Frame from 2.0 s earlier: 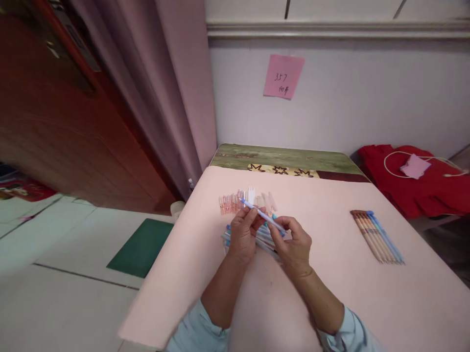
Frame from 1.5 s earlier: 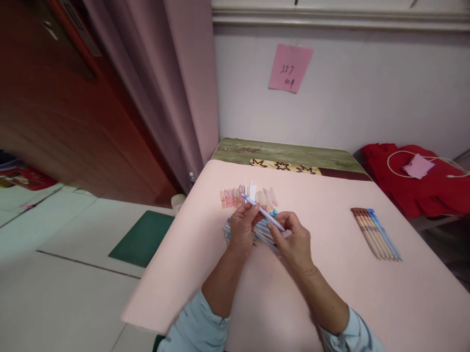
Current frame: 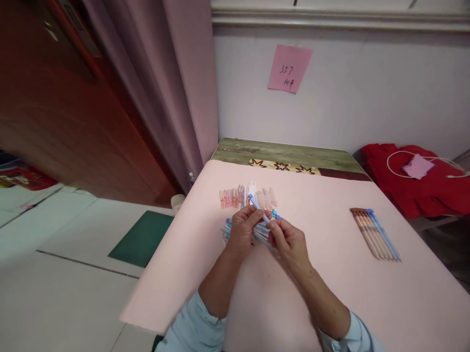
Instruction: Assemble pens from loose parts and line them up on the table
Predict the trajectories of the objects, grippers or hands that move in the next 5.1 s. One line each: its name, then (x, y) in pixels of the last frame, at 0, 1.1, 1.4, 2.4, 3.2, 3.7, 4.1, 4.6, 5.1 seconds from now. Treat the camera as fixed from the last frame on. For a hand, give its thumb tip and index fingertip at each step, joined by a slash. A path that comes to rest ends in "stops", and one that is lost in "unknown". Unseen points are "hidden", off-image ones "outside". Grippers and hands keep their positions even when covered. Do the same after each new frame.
light blue pen: (264, 216) (284, 212) (304, 208) (303, 207) (276, 217) (274, 217) (272, 219) (267, 218) (267, 209)
small blue pen top: hidden (279, 232) (279, 232) hidden (253, 202) (253, 202) (255, 203) (250, 201) (252, 195)
left hand: (263, 211)/(264, 214) (232, 198)/(234, 200) (239, 208)/(238, 207) (282, 228)/(282, 229) (251, 200)/(251, 197) (255, 202)/(252, 196) (254, 203)/(250, 197) (247, 199)/(249, 197) (246, 195)/(245, 194)
right hand: (272, 226)/(267, 235) (286, 216)/(281, 215) (305, 207)/(302, 205) (299, 206)/(295, 208) (278, 220)/(275, 216) (277, 221)/(274, 218) (273, 223)/(271, 218) (268, 223)/(268, 221) (270, 217)/(268, 214)

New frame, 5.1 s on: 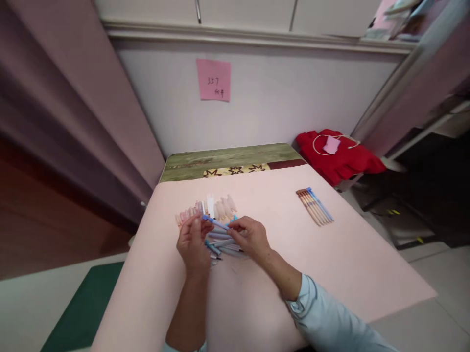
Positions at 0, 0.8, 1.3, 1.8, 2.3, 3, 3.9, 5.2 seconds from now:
light blue pen: (222, 226) (325, 201) (324, 203) (327, 208) stops
small blue pen top: (205, 217) (315, 185) (313, 189) stops
left hand: (198, 220)/(200, 217) (174, 274)/(171, 270) (183, 274)/(179, 270) (183, 280)/(184, 275) (183, 283)/(186, 278) (175, 246)/(171, 241) (215, 237)/(220, 239) (176, 245)/(176, 241)
right hand: (228, 231)/(227, 229) (328, 201)/(328, 203) (326, 201)/(325, 203) (327, 200)/(329, 198) (251, 224)/(248, 222) (248, 232)/(246, 232) (248, 226)/(246, 226) (253, 226)/(251, 224)

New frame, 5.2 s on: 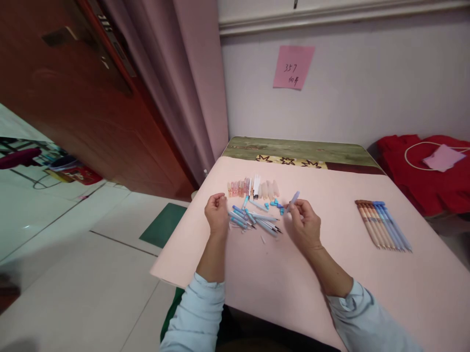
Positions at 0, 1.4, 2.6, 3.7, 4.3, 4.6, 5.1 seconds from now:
pale blue pen barrel: (292, 203) (296, 199) (289, 212) (277, 210) (274, 214) (273, 211) (297, 202)
white pen refill: hidden hidden (240, 198) (252, 201) (258, 204) (264, 207) hidden
left hand: (225, 198)/(225, 195) (236, 200)/(239, 198) (247, 198)/(246, 197) (250, 197)/(249, 196) (261, 203)/(260, 202) (267, 210)/(266, 203) (228, 192)/(232, 194)
right hand: (293, 206)/(291, 205) (296, 202)/(295, 202) (284, 214)/(284, 215) (280, 214)/(278, 218) (276, 219)/(274, 217) (275, 217)/(272, 214) (295, 205)/(294, 203)

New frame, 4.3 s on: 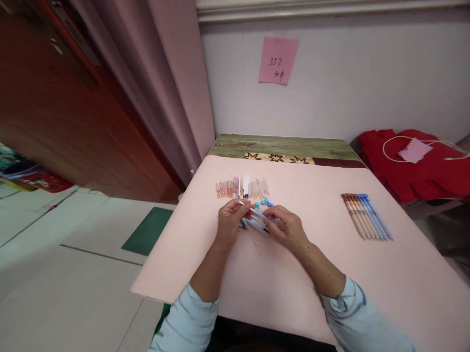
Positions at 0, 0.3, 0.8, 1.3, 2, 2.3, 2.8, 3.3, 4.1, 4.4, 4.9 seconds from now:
pale blue pen barrel: (264, 217) (263, 214) (289, 202) (291, 207) (286, 211) (286, 211) (288, 209) (280, 206) stops
left hand: (250, 205)/(249, 204) (257, 212)/(256, 204) (215, 195)/(219, 196) (214, 197)/(216, 198) (211, 199)/(209, 198) (214, 200)/(211, 198) (219, 211)/(227, 207) (220, 211)/(226, 210) stops
right hand: (267, 220)/(264, 218) (266, 218)/(263, 215) (285, 204)/(284, 202) (293, 206)/(289, 206) (295, 204)/(291, 203) (286, 207)/(282, 206) (295, 202)/(292, 201) (300, 198)/(298, 197) (272, 210)/(270, 204) (272, 215)/(270, 216) (254, 244)/(258, 242)

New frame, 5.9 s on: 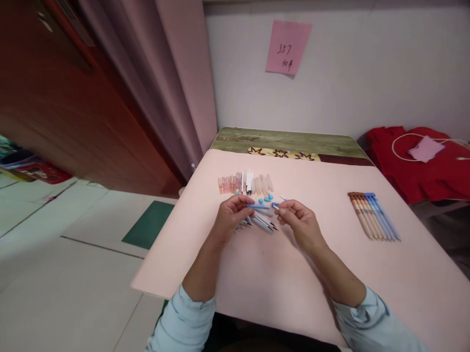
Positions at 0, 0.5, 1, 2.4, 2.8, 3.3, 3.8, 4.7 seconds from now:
translucent blue pen section: (256, 206) (259, 208) (264, 219) (224, 190) (225, 191) (226, 192) (227, 194) (224, 195)
left hand: (256, 210)/(253, 204) (256, 211)/(255, 205) (268, 224)/(275, 220) (228, 194)/(224, 189) (230, 194)/(226, 190) (231, 196)/(226, 190) (229, 198)/(228, 193) (227, 196)/(226, 193)
right hand: (279, 209)/(279, 208) (277, 212)/(278, 213) (274, 221)/(276, 225) (272, 225)/(272, 225) (272, 213)/(271, 213) (283, 216)/(282, 215) (253, 206)/(253, 208) (253, 206)/(247, 205)

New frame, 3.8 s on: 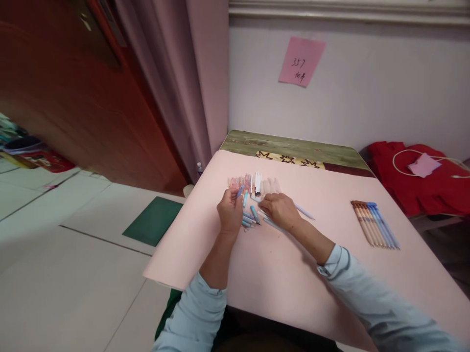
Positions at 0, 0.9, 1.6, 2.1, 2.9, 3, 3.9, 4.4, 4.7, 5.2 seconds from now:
translucent blue pen section: (239, 193) (237, 193) (237, 193) (253, 198) (264, 203) (263, 203) (248, 190) (251, 194) (262, 202) (269, 208)
left hand: (241, 196)/(240, 192) (240, 194)/(239, 191) (240, 195)/(240, 191) (254, 201)/(257, 197) (264, 206)/(266, 202) (264, 206)/(266, 202) (250, 195)/(247, 192) (256, 198)/(252, 196) (265, 205)/(265, 202) (272, 211)/(274, 208)
right hand: (262, 206)/(261, 208) (262, 206)/(256, 205) (260, 204)/(260, 204) (281, 198)/(280, 196) (279, 204)/(275, 201) (279, 203)/(276, 200) (284, 223)/(286, 227) (282, 236)/(282, 240) (284, 222)/(283, 223) (285, 206)/(283, 206)

